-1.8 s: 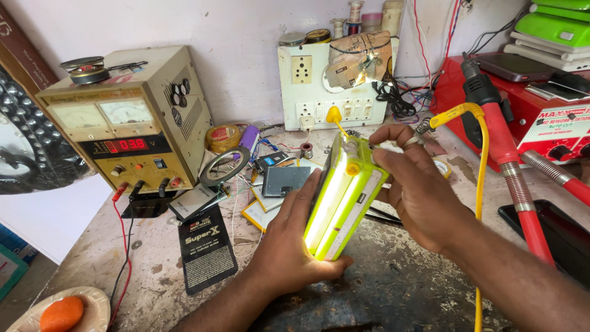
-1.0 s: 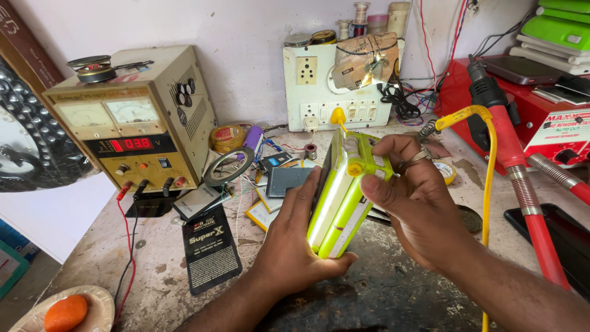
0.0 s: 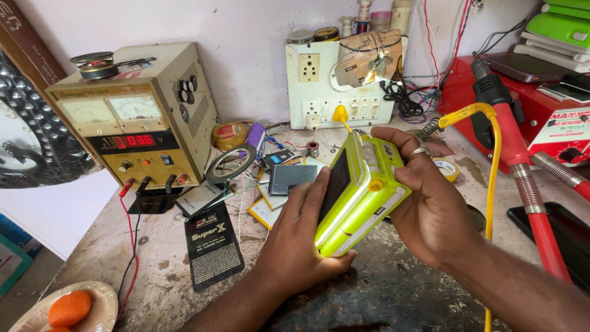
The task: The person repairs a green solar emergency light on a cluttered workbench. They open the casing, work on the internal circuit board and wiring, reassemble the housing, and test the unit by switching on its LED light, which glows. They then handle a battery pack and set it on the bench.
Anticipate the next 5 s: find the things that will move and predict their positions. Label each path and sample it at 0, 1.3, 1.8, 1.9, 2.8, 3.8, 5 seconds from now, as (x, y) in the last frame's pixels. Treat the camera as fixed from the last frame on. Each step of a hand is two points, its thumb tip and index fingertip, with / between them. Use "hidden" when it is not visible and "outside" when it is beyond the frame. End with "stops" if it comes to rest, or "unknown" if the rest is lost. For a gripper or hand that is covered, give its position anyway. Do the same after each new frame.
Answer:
green solar emergency light: (360, 195) (369, 258) (380, 264) (390, 256) (387, 229) stops
left hand: (353, 259)/(322, 169) (325, 297)/(357, 220) (315, 223)/(305, 173) (309, 211)/(301, 178) (318, 224)/(312, 196) stops
right hand: (401, 168)/(376, 135) (395, 244)/(387, 214) (424, 320)/(403, 227) (416, 307)/(430, 240) (463, 239)/(478, 190) (466, 297)/(477, 224) (455, 296)/(471, 224)

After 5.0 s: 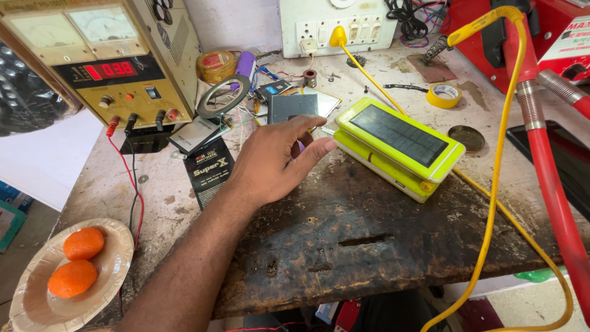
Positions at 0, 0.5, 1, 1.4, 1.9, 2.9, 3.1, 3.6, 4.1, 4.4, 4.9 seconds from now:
green solar emergency light: (396, 146) (388, 143) (396, 143) (424, 120) (428, 168) (360, 116) outside outside outside hidden hidden
purple cylindrical cell with wire leads: (293, 150) (293, 150) (293, 150) (293, 150) (293, 150) (293, 150) (293, 150) (293, 150) (293, 150) (285, 148) (364, 86)
left hand: (331, 146)/(320, 122) (335, 147)/(321, 143) (288, 121)/(292, 112) (288, 132)/(279, 129) (276, 116)/(274, 106) (328, 131)/(329, 103) (313, 131)/(324, 117) (305, 122)/(311, 116) (281, 90)/(276, 94) (269, 94)/(266, 92) (266, 100)/(263, 94)
right hand: (462, 196)/(477, 136) (383, 189)/(421, 120) (392, 190)/(423, 129) (420, 168)/(454, 112) (437, 230)/(447, 165) (378, 194)/(411, 124) (565, 190)/outside outside unknown

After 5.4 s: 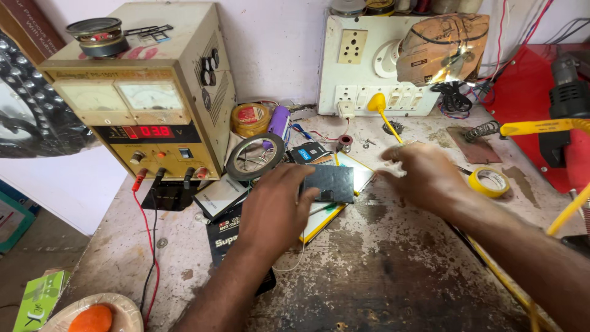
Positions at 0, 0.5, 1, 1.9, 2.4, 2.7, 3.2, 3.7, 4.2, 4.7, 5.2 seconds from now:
purple cylindrical cell with wire leads: (418, 169) (429, 165) (440, 162) stops
black Varni battery with grey back: (327, 184) (330, 193) (342, 204) (377, 270) (377, 270) (377, 270) (382, 268) (413, 240) (406, 196) (433, 192) (433, 192)
silver pouch battery with yellow edges: (359, 172) (383, 177) (392, 231) (414, 251) (406, 244) (407, 199) (404, 196) (404, 196) hidden hidden hidden
black Volty battery with blue label: (309, 153) (309, 153) (309, 153) (309, 153) (309, 153) (309, 153) (309, 153) (309, 153) (309, 153) (318, 155) (318, 170)
left hand: (314, 193)/(307, 171) (336, 215)/(320, 180) (334, 191)/(327, 190) (381, 230)/(370, 210) (386, 231)/(382, 228) (349, 223)/(340, 217) (358, 239)/(344, 239) (339, 216)/(327, 199) (329, 215)/(296, 183) (336, 184)/(313, 145) (315, 198)/(311, 179)
right hand: (381, 171)/(386, 156) (391, 179)/(386, 157) (424, 244)/(419, 242) (434, 241)/(430, 215) (421, 240)/(406, 220) (416, 191)/(418, 166) (382, 276)/(369, 231) (427, 225)/(413, 214) (414, 218)/(423, 199) (396, 215)/(400, 194) (406, 215)/(406, 193)

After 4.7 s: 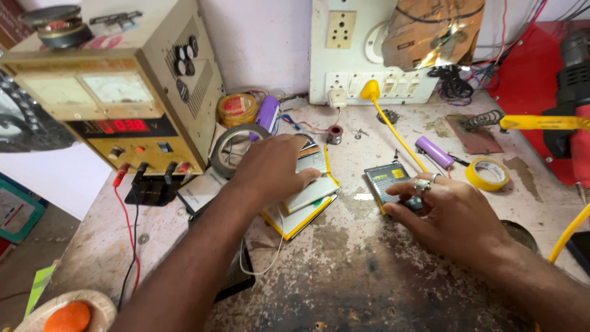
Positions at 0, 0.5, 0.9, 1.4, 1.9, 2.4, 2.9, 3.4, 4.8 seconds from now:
silver pouch battery with yellow edges: (313, 162) (310, 169) (350, 149) (378, 188) (296, 134) (411, 187) (414, 169) (400, 169) hidden
black Volty battery with blue label: (305, 146) (305, 161) (321, 190) (345, 233) (375, 288) stops
silver pouch battery with green wire: (310, 192) (310, 192) (310, 192) (310, 192) (310, 192) (310, 192) (310, 192) (310, 192) (339, 165)
left hand: (322, 176)/(299, 136) (300, 191)/(297, 171) (326, 148)/(331, 136) (364, 183)/(351, 157) (305, 144)/(299, 124) (380, 221)/(386, 187) (351, 209)/(340, 209) (214, 154)/(190, 128) (349, 180)/(359, 163)
right hand: (385, 209)/(390, 186) (395, 209)/(396, 185) (412, 195)/(410, 146) (408, 189)/(391, 193) (407, 278)/(376, 272) (425, 190)/(423, 158) (429, 178)/(430, 160) (381, 199)/(391, 184) (380, 215)/(380, 183)

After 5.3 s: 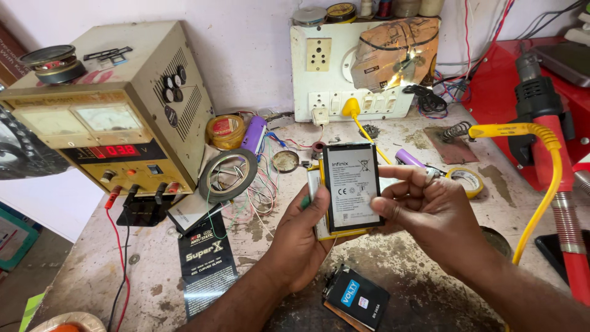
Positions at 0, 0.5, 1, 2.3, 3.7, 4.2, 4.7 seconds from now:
black Volty battery with blue label: (356, 298) (356, 298) (356, 298) (356, 298) (356, 298) (368, 256) (373, 184)
black-edged Infinix battery with white label: (352, 187) (373, 192) (373, 193) (399, 180) (374, 188) (375, 190) (362, 174)
yellow-edged OEME battery: hidden (353, 192) (348, 187) (330, 197) hidden hidden hidden
silver pouch battery with green wire: (318, 198) (324, 196) (311, 185) hidden hidden hidden hidden
left hand: (321, 188)/(344, 180) (339, 199)/(344, 171) (327, 188)/(329, 158) (321, 186)/(326, 161) (345, 216)/(342, 182) (324, 204)/(330, 201) (372, 197)/(366, 187)
right hand: (379, 204)/(376, 176) (372, 228)/(367, 181) (365, 229)/(369, 171) (387, 209)/(393, 156) (354, 219)/(392, 165) (362, 283)/(375, 253) (383, 190)/(397, 176)

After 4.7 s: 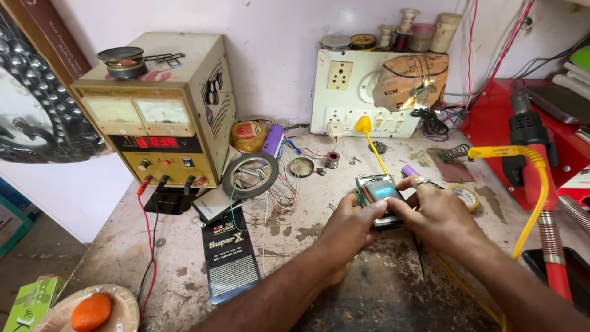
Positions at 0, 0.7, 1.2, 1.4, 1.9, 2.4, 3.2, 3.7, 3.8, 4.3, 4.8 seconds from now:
black Volty battery with blue label: (382, 194) (375, 199) (373, 220) (370, 224) (365, 213) (373, 217) (196, 253) (207, 278) (210, 278) (228, 273) hidden
black-edged Infinix battery with white label: (372, 184) (368, 185) (367, 199) (370, 200) (368, 202) (376, 198) (182, 230) (191, 255) (194, 254) (213, 248) hidden
flat white battery with dark edge: (214, 203) (214, 203) (214, 203) (214, 203) (214, 203) (214, 203) (228, 208) (237, 211) (240, 211) (250, 178) (210, 265)
left hand: (382, 204)/(375, 196) (377, 202)/(363, 196) (378, 216)/(370, 214) (380, 217)/(364, 206) (364, 218)/(330, 165) (373, 221)/(355, 189) (175, 246)/(184, 235) (196, 274)/(195, 252) (196, 273)/(196, 252) (207, 263)/(198, 244) (211, 265)/(193, 243)
right hand: (390, 200)/(403, 189) (386, 208)/(394, 187) (379, 226)/(375, 210) (378, 230)/(374, 198) (368, 232)/(357, 198) (376, 232)/(372, 205) (248, 215)/(241, 208) (241, 225)/(238, 201) (242, 228)/(231, 195) (280, 189)/(275, 174) (249, 322)/(246, 285)

